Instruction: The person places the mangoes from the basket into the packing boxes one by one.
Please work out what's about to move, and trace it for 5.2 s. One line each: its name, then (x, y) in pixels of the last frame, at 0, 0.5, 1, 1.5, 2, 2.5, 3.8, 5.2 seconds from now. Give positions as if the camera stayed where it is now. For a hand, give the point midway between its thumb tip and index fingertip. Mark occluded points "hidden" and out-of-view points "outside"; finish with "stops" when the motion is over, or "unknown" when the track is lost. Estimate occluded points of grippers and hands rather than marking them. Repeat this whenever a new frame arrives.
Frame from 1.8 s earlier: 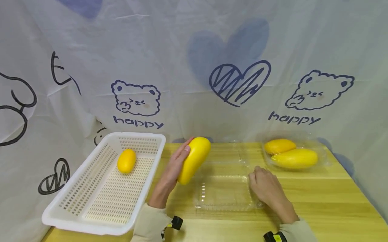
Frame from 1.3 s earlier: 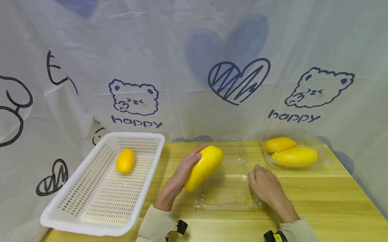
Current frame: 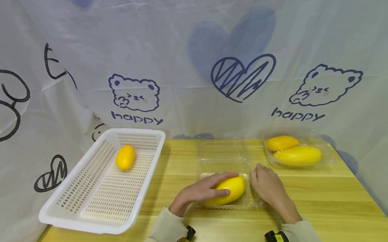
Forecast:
left hand: (232, 179) (231, 186) (230, 187) (229, 186) (227, 187) (228, 184) (166, 119) (137, 143)

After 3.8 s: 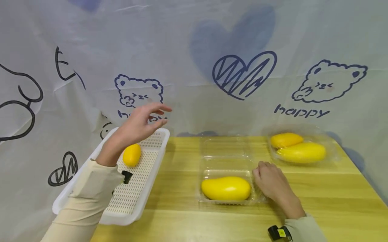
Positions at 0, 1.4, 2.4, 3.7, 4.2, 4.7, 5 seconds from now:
small orange-yellow mango: (132, 154) (132, 154) (131, 155) (139, 137) (152, 129) (163, 127) (182, 133)
left hand: (169, 117) (142, 141) (139, 149) (146, 131) (154, 121) (164, 120) (181, 125)

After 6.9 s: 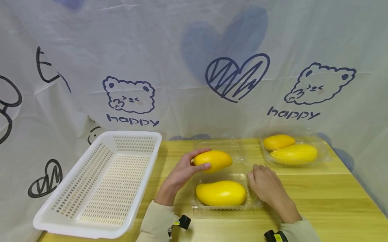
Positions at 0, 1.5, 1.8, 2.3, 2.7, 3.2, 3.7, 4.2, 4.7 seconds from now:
small orange-yellow mango: (213, 161) (219, 176) (218, 176) (216, 177) stops
left hand: (209, 155) (214, 170) (212, 173) (210, 171) (206, 167) (195, 152) (189, 150) (190, 152) (193, 153)

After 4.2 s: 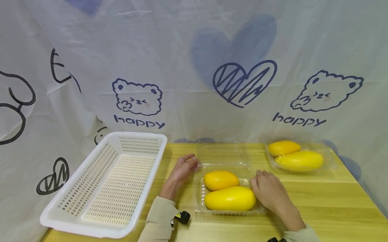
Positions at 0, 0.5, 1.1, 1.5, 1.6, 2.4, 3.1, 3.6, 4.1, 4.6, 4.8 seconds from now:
clear plastic clamshell box: (226, 187) (226, 187) (226, 186) (225, 183) (225, 183) (227, 185) (228, 190) (229, 189) (225, 179) stops
left hand: (194, 155) (197, 156) (197, 152) (198, 151) (198, 150) (199, 152) (200, 177) (202, 184) (202, 176) stops
right hand: (251, 178) (251, 178) (251, 179) (250, 179) (251, 179) (250, 177) (248, 174) (253, 178) (249, 169) (249, 170) (249, 173)

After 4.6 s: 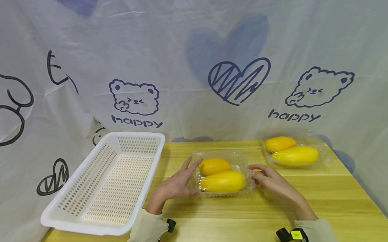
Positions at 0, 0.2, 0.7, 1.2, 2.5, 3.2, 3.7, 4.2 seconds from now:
left hand: (200, 172) (200, 172) (209, 170) (238, 199) (241, 183) stops
right hand: (246, 166) (246, 170) (246, 172) (245, 172) (243, 175) (244, 177) (246, 177) (244, 174)

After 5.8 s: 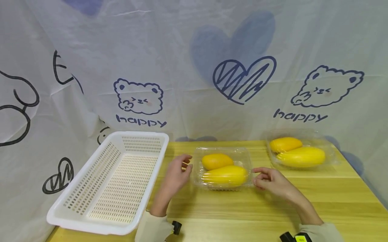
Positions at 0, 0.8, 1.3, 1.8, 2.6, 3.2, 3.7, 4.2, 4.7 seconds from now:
left hand: (191, 159) (192, 168) stops
right hand: (248, 173) (249, 170) (249, 169) (241, 164) (208, 189) (198, 182) (196, 180) stops

